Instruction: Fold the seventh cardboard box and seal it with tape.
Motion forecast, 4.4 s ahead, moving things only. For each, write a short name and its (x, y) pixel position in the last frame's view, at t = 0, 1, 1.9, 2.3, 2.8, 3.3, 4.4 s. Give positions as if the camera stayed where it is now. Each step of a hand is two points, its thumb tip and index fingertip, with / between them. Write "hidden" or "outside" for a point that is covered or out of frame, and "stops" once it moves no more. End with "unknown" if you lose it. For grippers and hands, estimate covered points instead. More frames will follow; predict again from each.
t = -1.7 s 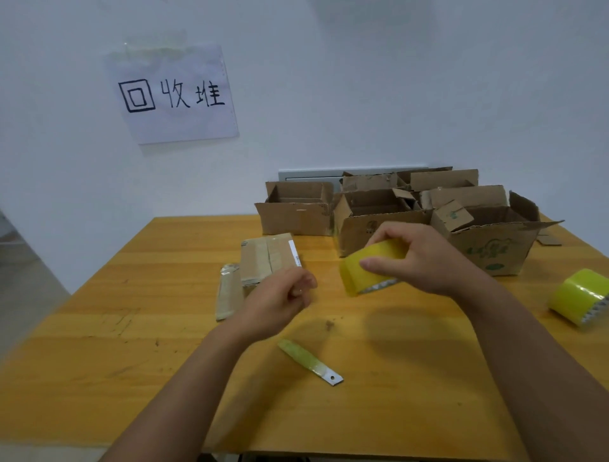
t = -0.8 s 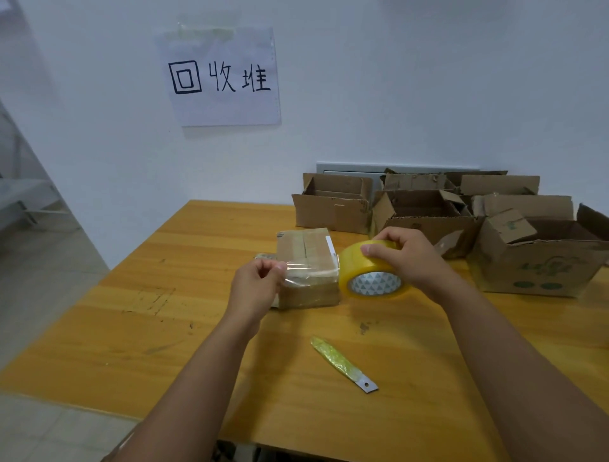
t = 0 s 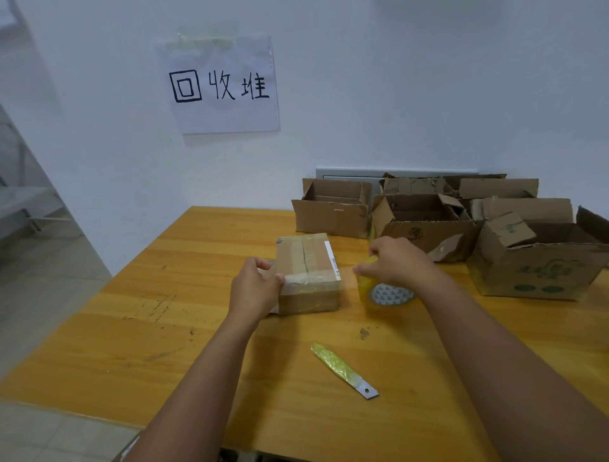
small cardboard box with white label: (305, 273) (305, 268) (292, 270) (289, 271) stops
yellow packing tape roll: (386, 283) (389, 285) (430, 299) stops
yellow utility knife: (344, 371) (344, 371) (344, 371) (335, 361) (361, 287) (338, 261) (358, 279)
left hand: (280, 270)/(268, 266) (343, 300)/(325, 271) (313, 296)/(310, 275) (310, 296)/(311, 272) stops
right hand: (351, 265)/(371, 262) (386, 295)/(404, 259) (434, 298)/(453, 257) (334, 367)/(338, 343) (370, 285)/(349, 281) (337, 260)/(333, 253) (355, 267)/(363, 269)

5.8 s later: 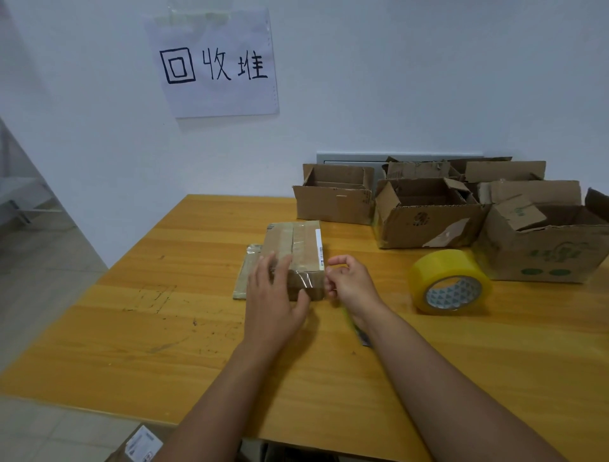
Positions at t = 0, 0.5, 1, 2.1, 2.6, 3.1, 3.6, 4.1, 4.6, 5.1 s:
small cardboard box with white label: (292, 260) (289, 262) (292, 264) (293, 263) (286, 258) (287, 259) (293, 271) (290, 264) (286, 233) (280, 262)
left hand: (302, 293)/(290, 259) (271, 270)/(258, 258) (282, 282)/(279, 269) (263, 285)/(272, 269) (317, 278)/(301, 278) (315, 279)/(305, 278) (281, 300)/(276, 285) (249, 282)/(240, 267) (245, 284)/(253, 288) (227, 295)/(235, 282)
right hand: (328, 269)/(327, 263) (330, 271)/(319, 272) (307, 283)/(313, 266) (330, 277)/(324, 263) (325, 276)/(321, 267) (337, 279)/(332, 275) (326, 261)/(337, 244) (330, 272)/(331, 263) (332, 273)/(330, 272) (337, 273)/(318, 269)

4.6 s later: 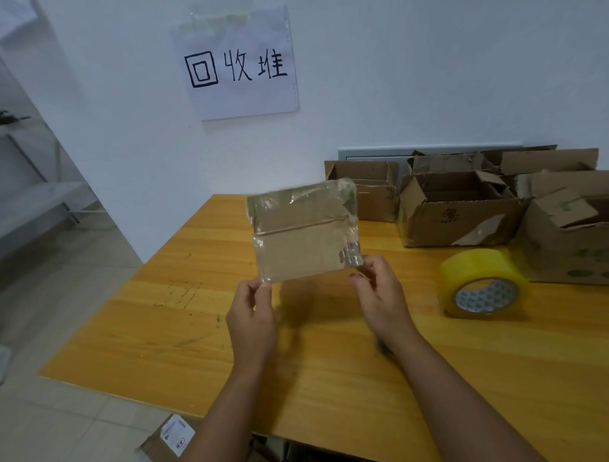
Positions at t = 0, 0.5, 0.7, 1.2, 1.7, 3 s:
small cardboard box with white label: (304, 231) (299, 261) (303, 282) (308, 284) (308, 292) (358, 218)
left hand: (264, 282)/(271, 287) (247, 293)/(254, 280) (250, 271)/(255, 267) (276, 276)/(263, 291) (305, 293)/(272, 274) (345, 227)/(325, 221)
right hand: (352, 272)/(349, 271) (357, 273)/(337, 268) (352, 269)/(344, 275) (347, 272)/(354, 285) (308, 297)/(334, 258) (375, 237)/(397, 229)

